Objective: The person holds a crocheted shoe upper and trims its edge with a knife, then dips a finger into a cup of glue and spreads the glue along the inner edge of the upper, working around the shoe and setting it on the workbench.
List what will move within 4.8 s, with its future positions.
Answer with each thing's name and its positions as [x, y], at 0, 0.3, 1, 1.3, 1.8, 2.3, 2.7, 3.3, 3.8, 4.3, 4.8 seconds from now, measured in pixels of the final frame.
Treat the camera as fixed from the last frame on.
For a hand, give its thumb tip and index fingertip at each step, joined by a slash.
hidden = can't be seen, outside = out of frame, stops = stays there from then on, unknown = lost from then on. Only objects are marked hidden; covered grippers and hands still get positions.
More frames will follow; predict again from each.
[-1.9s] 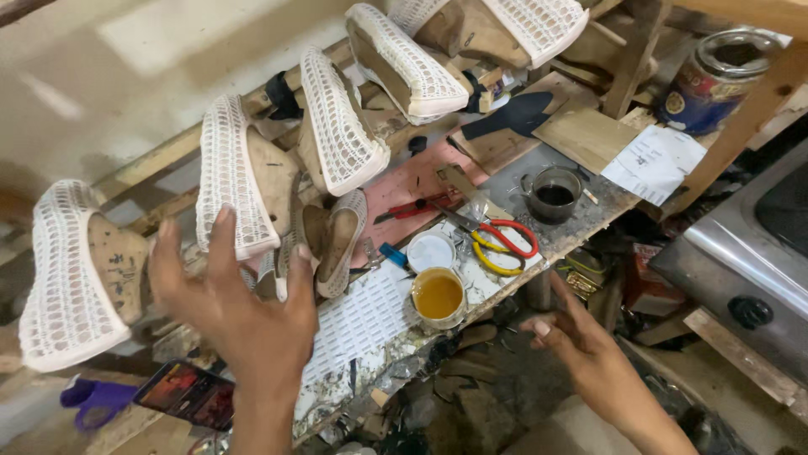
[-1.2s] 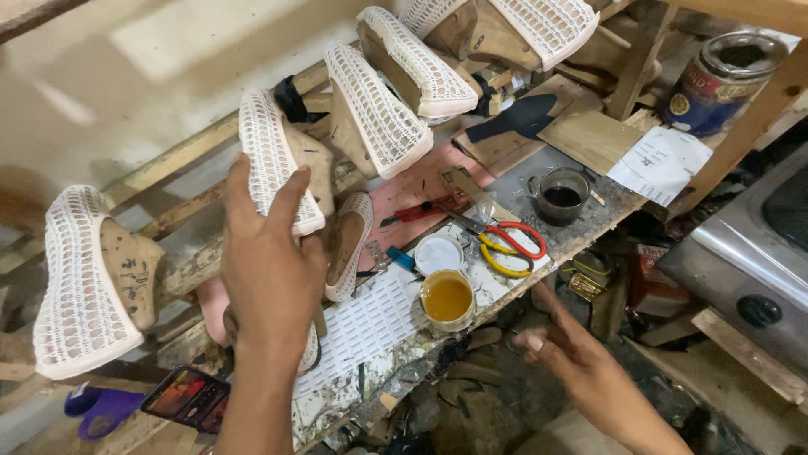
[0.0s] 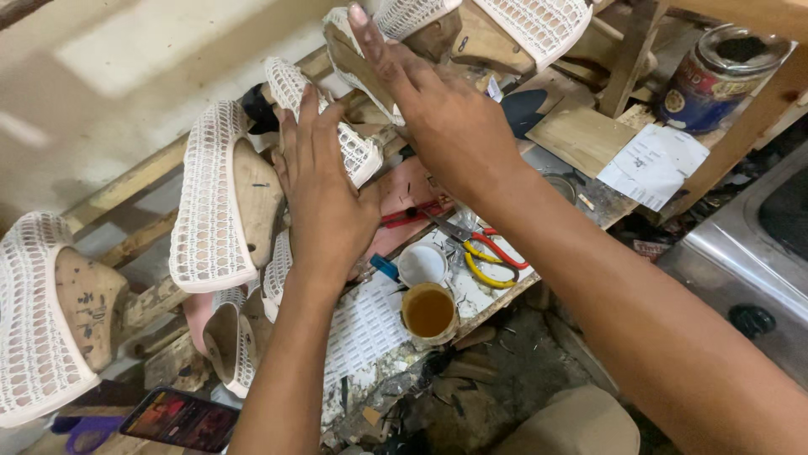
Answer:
white crocheted shoe on a last with cardboard sole strip: hidden hidden [272, 293] [367, 343] [377, 382] [386, 391] [396, 379] [439, 359] [467, 361] [472, 359] [474, 359]
white crocheted shoe on a last with brown insole: [366, 63] [393, 85] stops
left hand: [383, 186]/[336, 115] [385, 294]/[361, 262] [267, 313]/[240, 296] [290, 389]/[316, 355] [365, 379]/[386, 356] [353, 367]/[373, 355] [360, 354]/[388, 335] [408, 326]/[432, 297] [441, 323]/[471, 298] [446, 317]/[477, 287] [455, 302]/[480, 278]
right hand: [419, 113]/[364, 23] [476, 219]/[489, 156] [484, 302]/[504, 236] [450, 327]/[515, 239] [445, 328]/[451, 271] [431, 318]/[436, 290] [457, 318]/[459, 311] [495, 395]/[452, 340] [533, 384]/[488, 351] [548, 379]/[501, 348] [525, 412]/[489, 378]

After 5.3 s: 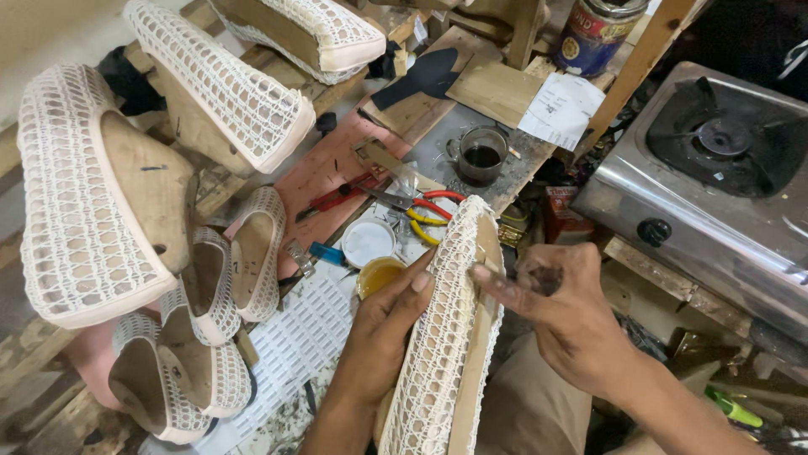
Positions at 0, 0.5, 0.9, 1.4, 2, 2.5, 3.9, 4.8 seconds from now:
white crocheted shoe on a last with cardboard sole strip: [446, 331] [446, 330] [449, 337] [447, 339] [445, 341] [434, 347] [347, 342] [387, 321]
left hand: [425, 280]/[446, 249] [423, 286]/[440, 255] [427, 304]/[443, 270] [426, 314]/[436, 277] [422, 326]/[433, 286] [405, 313]/[427, 285] [309, 328]/[322, 291] [362, 320]/[353, 273]
right hand: [542, 306]/[485, 280] [506, 392]/[472, 380] [523, 355]/[475, 342] [511, 361]/[481, 351] [503, 350]/[480, 344] [494, 387]/[451, 366] [411, 295]/[415, 288] [460, 362]/[410, 318]

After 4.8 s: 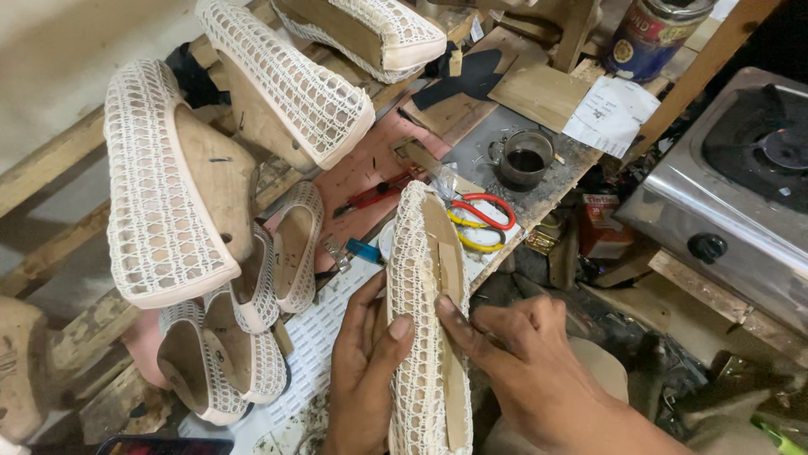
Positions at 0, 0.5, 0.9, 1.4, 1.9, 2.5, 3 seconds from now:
white crocheted shoe on a last with cardboard sole strip: [428, 322] [429, 321] [445, 325] [467, 337] [374, 341] [365, 349] [391, 332]
left hand: [405, 320]/[394, 272] [412, 311]/[397, 267] [425, 322]/[412, 275] [438, 348]/[442, 293] [348, 320]/[358, 293] [333, 328]/[345, 300] [355, 311]/[362, 281]
right hand: [499, 369]/[451, 321] [501, 425]/[456, 379] [507, 416]/[463, 384] [540, 347]/[490, 313] [469, 362]/[418, 334] [429, 298]/[430, 282] [460, 408]/[411, 362]

